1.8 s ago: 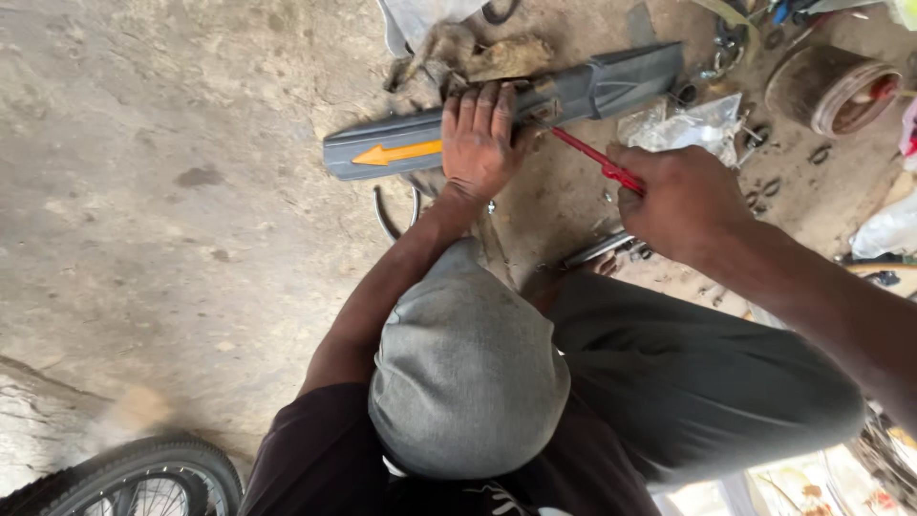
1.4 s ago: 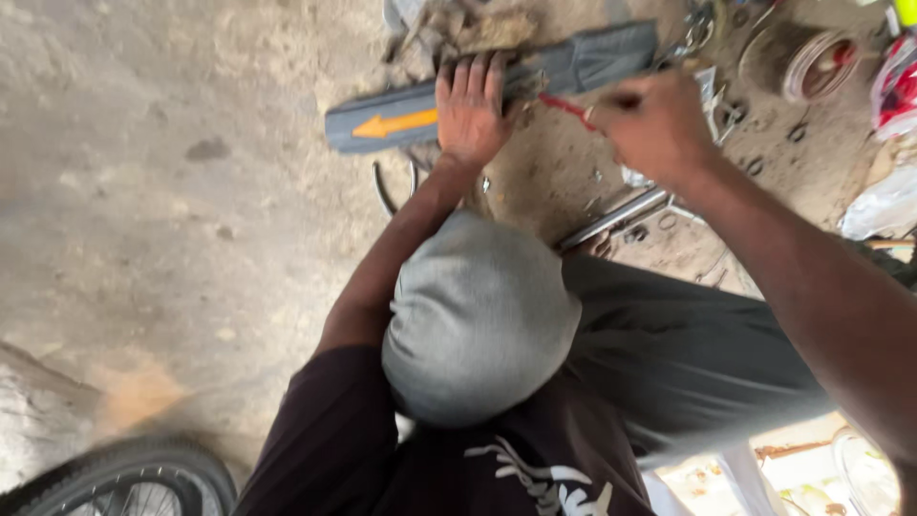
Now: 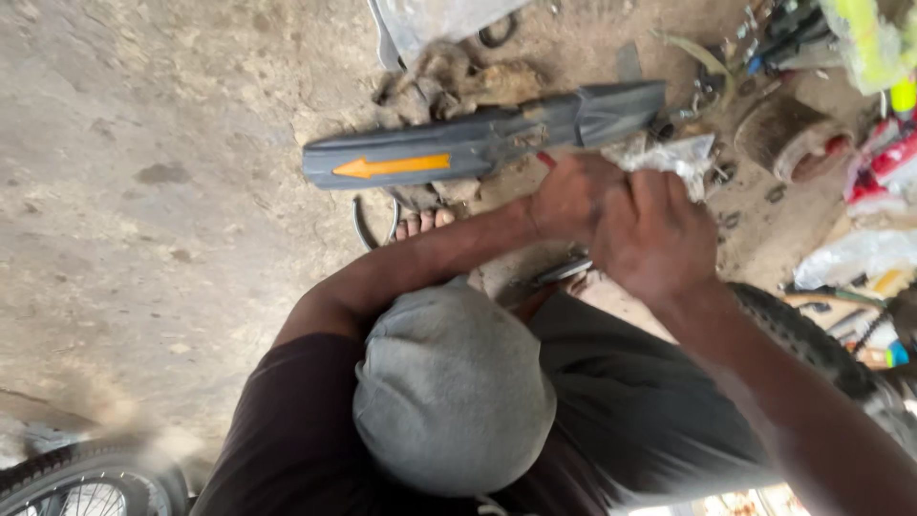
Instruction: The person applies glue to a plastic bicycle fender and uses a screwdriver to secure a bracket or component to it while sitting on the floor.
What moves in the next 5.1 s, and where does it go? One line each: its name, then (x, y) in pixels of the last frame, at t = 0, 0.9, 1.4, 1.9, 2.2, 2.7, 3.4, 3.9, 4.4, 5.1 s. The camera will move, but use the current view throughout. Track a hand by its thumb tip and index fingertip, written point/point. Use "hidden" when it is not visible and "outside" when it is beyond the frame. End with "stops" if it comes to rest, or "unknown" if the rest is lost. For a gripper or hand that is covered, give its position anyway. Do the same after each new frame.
red screwdriver: (585, 191) (578, 172) (577, 181) (582, 185) (577, 180) (576, 186) (576, 188) (568, 175) stops
left hand: (612, 222)/(621, 196) (609, 196)/(619, 190) (621, 227)/(622, 202) (622, 213)/(631, 196) (621, 219)/(631, 194) (513, 140)/(485, 97) (511, 137)/(484, 101) (508, 137)/(483, 102) (509, 136)/(485, 104) (509, 150)/(487, 103)
right hand: (607, 209)/(617, 205) (621, 168)/(624, 155) (613, 212)/(618, 166) (608, 212)/(602, 158) (611, 239)/(591, 176) (591, 232)/(597, 184) (591, 235)/(605, 201) (582, 213)/(587, 186) (591, 219)/(593, 189) (583, 198)/(586, 177)

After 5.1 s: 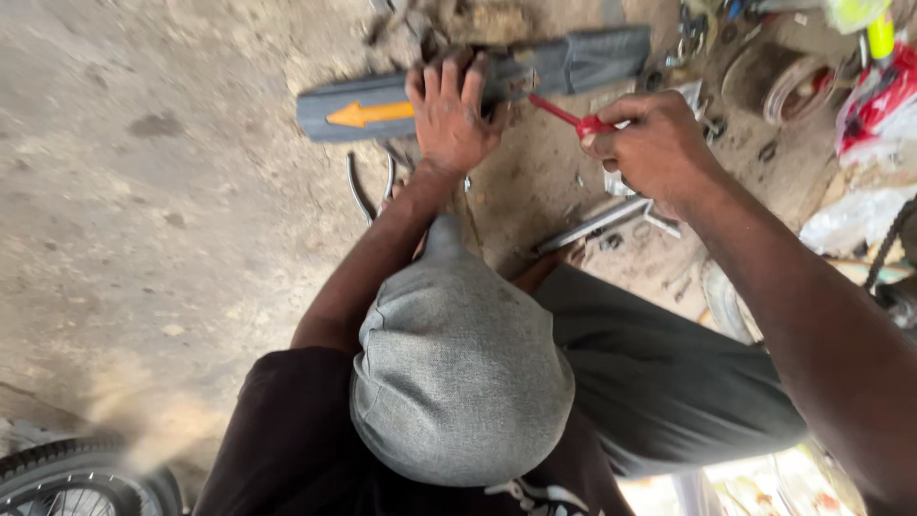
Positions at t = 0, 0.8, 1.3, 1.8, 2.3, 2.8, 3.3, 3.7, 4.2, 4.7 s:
red screwdriver: (575, 122) (585, 139) (585, 130) (582, 134) (564, 98) (562, 109) (561, 102) (567, 119) (560, 127) (566, 143)
left hand: (505, 102)/(483, 49) (616, 177)/(629, 144) (611, 166)/(643, 127) (638, 155)/(641, 128) (588, 120)/(583, 60) (501, 85)/(482, 58) (501, 87)/(478, 49) (501, 91)/(480, 54) (498, 91)/(480, 61) (498, 100)/(480, 63)
right hand: (585, 142)/(586, 121) (609, 174)/(618, 162) (616, 171)/(626, 153) (632, 179)/(639, 149) (593, 127)/(598, 119) (576, 142)/(585, 119) (578, 135)/(585, 115) (587, 155)/(596, 122) (589, 171)/(576, 133) (608, 197)/(586, 141)

